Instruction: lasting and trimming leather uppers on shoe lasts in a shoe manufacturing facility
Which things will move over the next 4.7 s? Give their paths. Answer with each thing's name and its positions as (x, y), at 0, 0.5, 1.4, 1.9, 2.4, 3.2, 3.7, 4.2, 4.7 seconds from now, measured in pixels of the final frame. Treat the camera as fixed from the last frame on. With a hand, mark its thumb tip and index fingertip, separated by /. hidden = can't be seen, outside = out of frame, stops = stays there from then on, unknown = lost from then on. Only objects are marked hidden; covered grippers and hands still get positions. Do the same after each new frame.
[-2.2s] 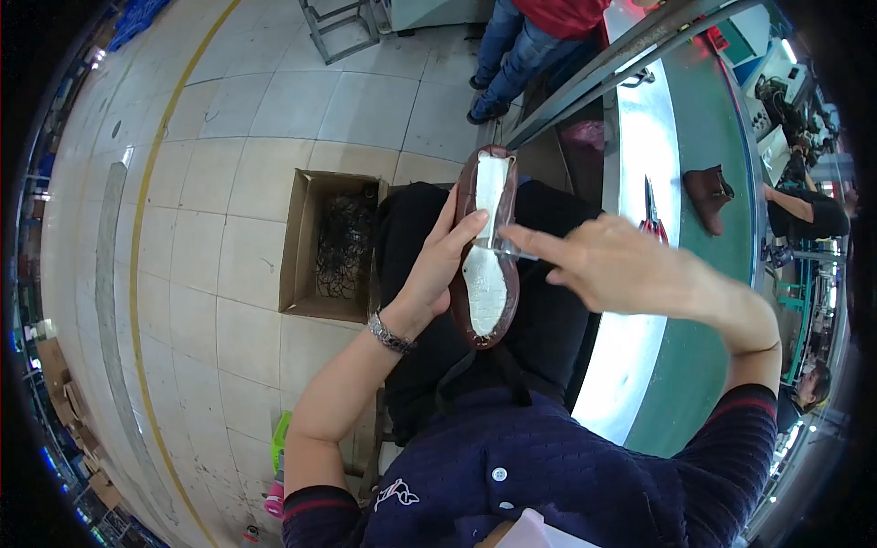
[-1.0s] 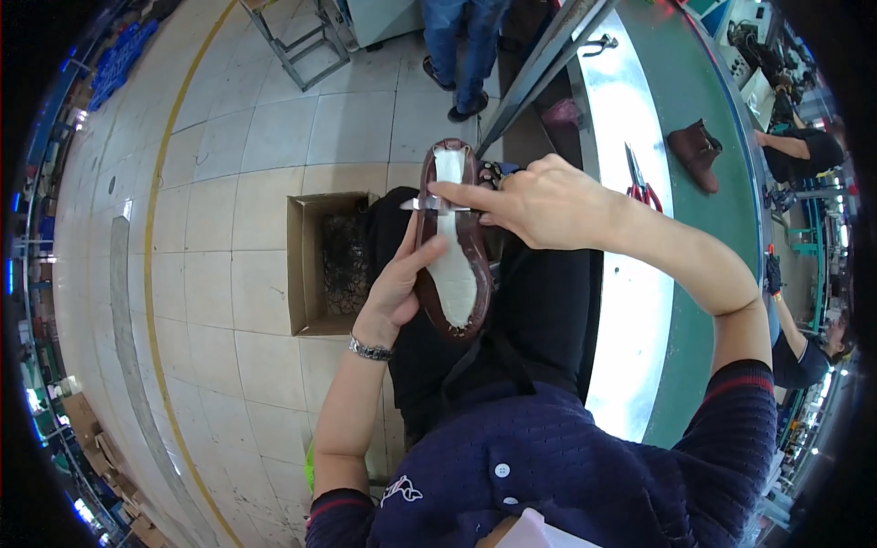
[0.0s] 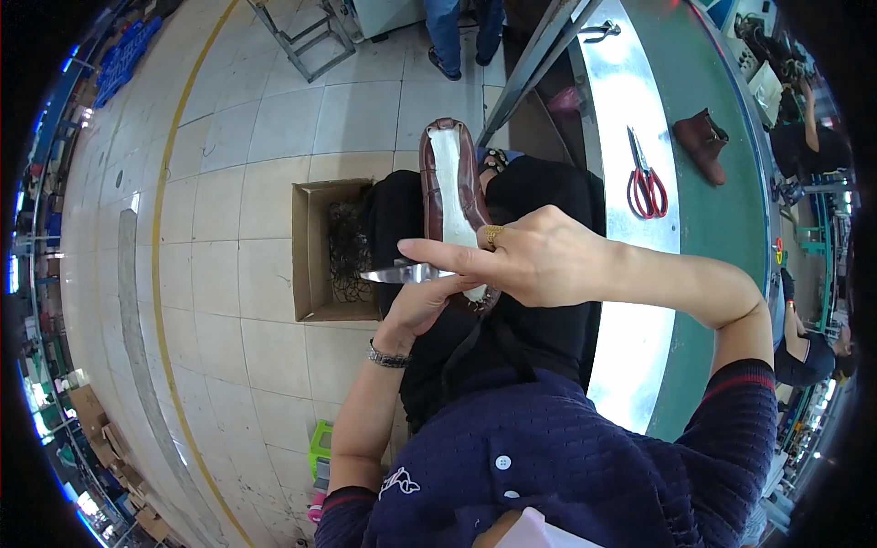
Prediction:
brown leather ankle boot on last: (454, 216) (454, 213) (493, 252) (503, 294) (496, 328) (524, 318) (652, 252) (720, 309) (720, 309)
brown leather ankle boot on last: (702, 142) (702, 142) (702, 142) (702, 142) (702, 142) (702, 142) (702, 142) (702, 142) (709, 173)
green-handled lasting pliers: (425, 273) (436, 242) (595, 302) (562, 339) (550, 363) (642, 323) stops
left hand: (479, 276)/(482, 254) (477, 279)/(479, 254) (506, 318)/(453, 204) (496, 289)/(494, 251) (467, 262)/(506, 267) (490, 206)/(544, 278) (492, 201)/(521, 212) (469, 223)/(487, 228) (452, 236)/(469, 238)
right hand: (495, 261)/(416, 235) (500, 261)/(434, 213) (575, 320)/(579, 300) (549, 329)/(544, 353) (537, 377)/(544, 374) (571, 335)/(589, 274) (662, 285)/(654, 280) (704, 200)/(715, 195) (700, 152)/(705, 156)

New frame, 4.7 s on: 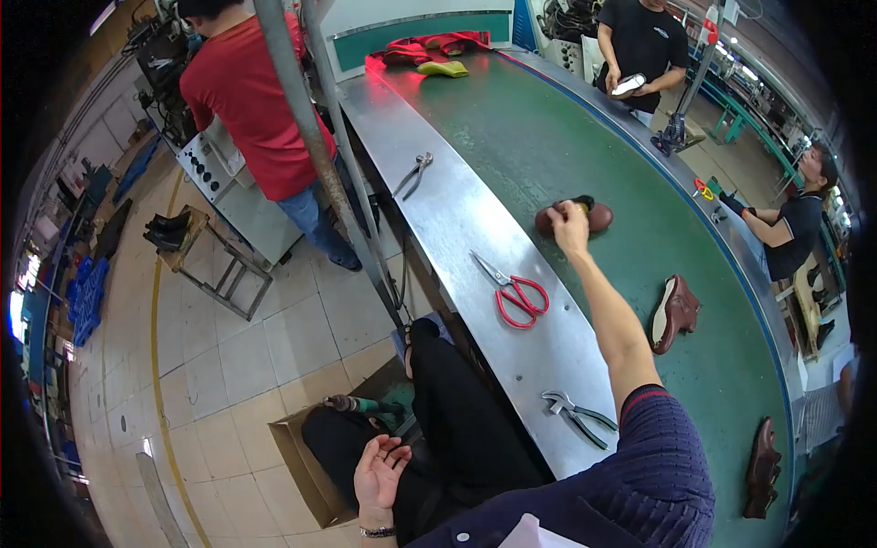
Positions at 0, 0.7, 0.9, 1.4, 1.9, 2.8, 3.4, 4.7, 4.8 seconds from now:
brown leather ankle boot on last: (578, 218) (460, 438) (424, 450) (429, 456) (345, 453) (358, 431) stops
green-handled lasting pliers: (577, 415) (577, 415) (577, 415) (577, 415) (570, 405) (325, 410) (313, 406) (271, 393) (276, 396)
black elastic band: hidden hidden hidden hidden (330, 489) (311, 414) stops
left hand: (372, 441)/(386, 436) (476, 474)/(433, 395) (458, 488)/(398, 427) (460, 494)/(401, 441) (361, 480)/(337, 457) (304, 403)/(309, 385) (319, 395)/(312, 381) (319, 404)/(313, 392) (317, 401)/(312, 392)
right hand: (558, 208)/(565, 206) (463, 378)/(479, 391) (405, 411)/(414, 418) (422, 436)/(408, 411) (569, 418)/(579, 382) (368, 419)/(359, 380) (351, 409)/(345, 376) (342, 387)/(296, 362) (349, 385)/(302, 365)

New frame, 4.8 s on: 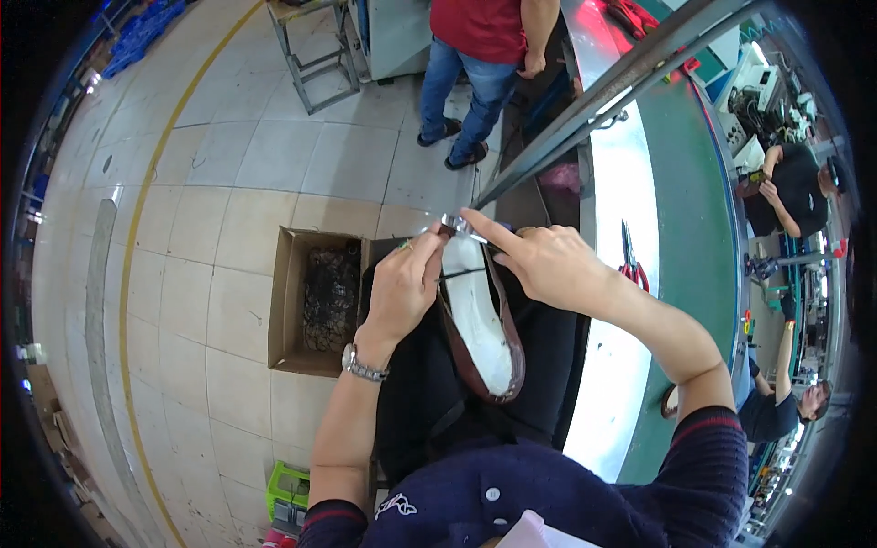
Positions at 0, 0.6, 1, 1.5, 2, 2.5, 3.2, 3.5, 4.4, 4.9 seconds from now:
brown leather ankle boot on last: (480, 312) (464, 315) (457, 321) (457, 316) outside outside outside (475, 338) (437, 309) (434, 310)
green-handled lasting pliers: (466, 229) (481, 228) (605, 334) (614, 373) (614, 373) (614, 373) (614, 373) (614, 373) (614, 373) (621, 359)
red-handled scissors: (632, 263) (632, 263) (632, 263) (624, 275) (635, 268) (559, 372) (516, 387) (582, 379) (631, 289) (641, 286)
black elastic band: (466, 271) (466, 271) (456, 272) (463, 271) (473, 296) (500, 364) (500, 364) (460, 278) hidden hidden
left hand: (438, 251)/(441, 238) (430, 246)/(416, 222) (457, 219)/(462, 221) (455, 223)/(431, 188) unknown
right hand: (505, 261)/(473, 205) (495, 264)/(475, 202) (587, 358)/(608, 324) (627, 295)/(633, 271) (593, 274)/(591, 255) (598, 384)/(526, 375) (519, 365)/(503, 404) (557, 389)/(546, 389) (629, 309)/(634, 301) (605, 353)/(618, 339)

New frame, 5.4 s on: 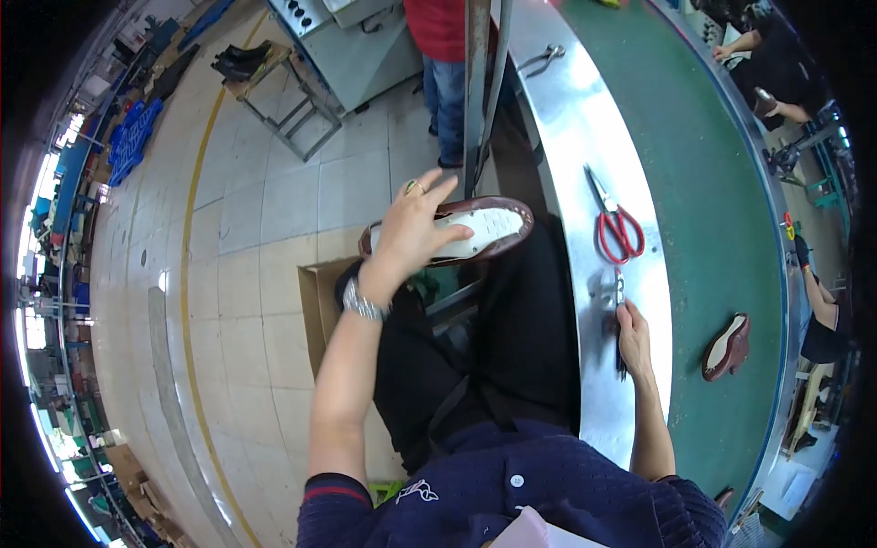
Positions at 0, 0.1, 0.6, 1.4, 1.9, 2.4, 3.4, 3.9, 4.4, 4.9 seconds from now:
brown leather ankle boot on last: (452, 230) (442, 221) (448, 212) (458, 224) (443, 227) (451, 225) (453, 218) (455, 221) (457, 220) (452, 215)
green-handled lasting pliers: (621, 315) (614, 324) (520, 225) (509, 224) (512, 224) (497, 223) (474, 165) (475, 185) (444, 193) (394, 202)
left hand: (465, 226)/(451, 193) (459, 206)/(453, 184) (453, 173)/(442, 177) (438, 215)/(444, 203) (394, 161)/(377, 156) (462, 254)/(443, 191) (471, 243)/(451, 197) (470, 241)/(452, 198) (473, 238)/(455, 201) (472, 226)/(455, 199)
right hand: (617, 309)/(617, 299) (609, 314)/(610, 299) (518, 239)/(503, 201) (497, 235)/(486, 200) (496, 235)/(488, 199) (500, 239)/(492, 204) (500, 197)/(493, 149) (508, 202)/(496, 161) (499, 204)/(483, 159) (497, 205)/(473, 158)

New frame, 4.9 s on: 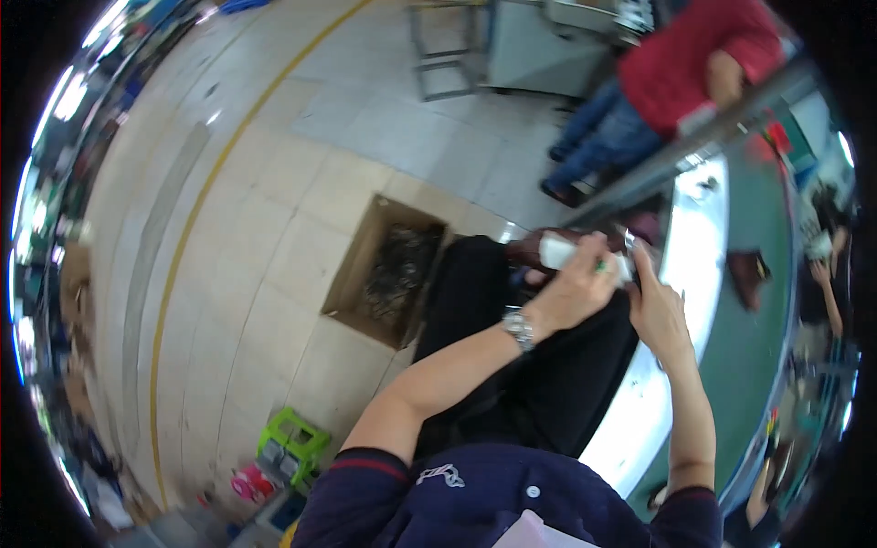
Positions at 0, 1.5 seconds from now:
green-handled lasting pliers: (634, 253) (613, 247)
left hand: (605, 283)/(611, 255) (567, 266)/(569, 233)
right hand: (637, 283)/(648, 238) (614, 272)/(619, 224)

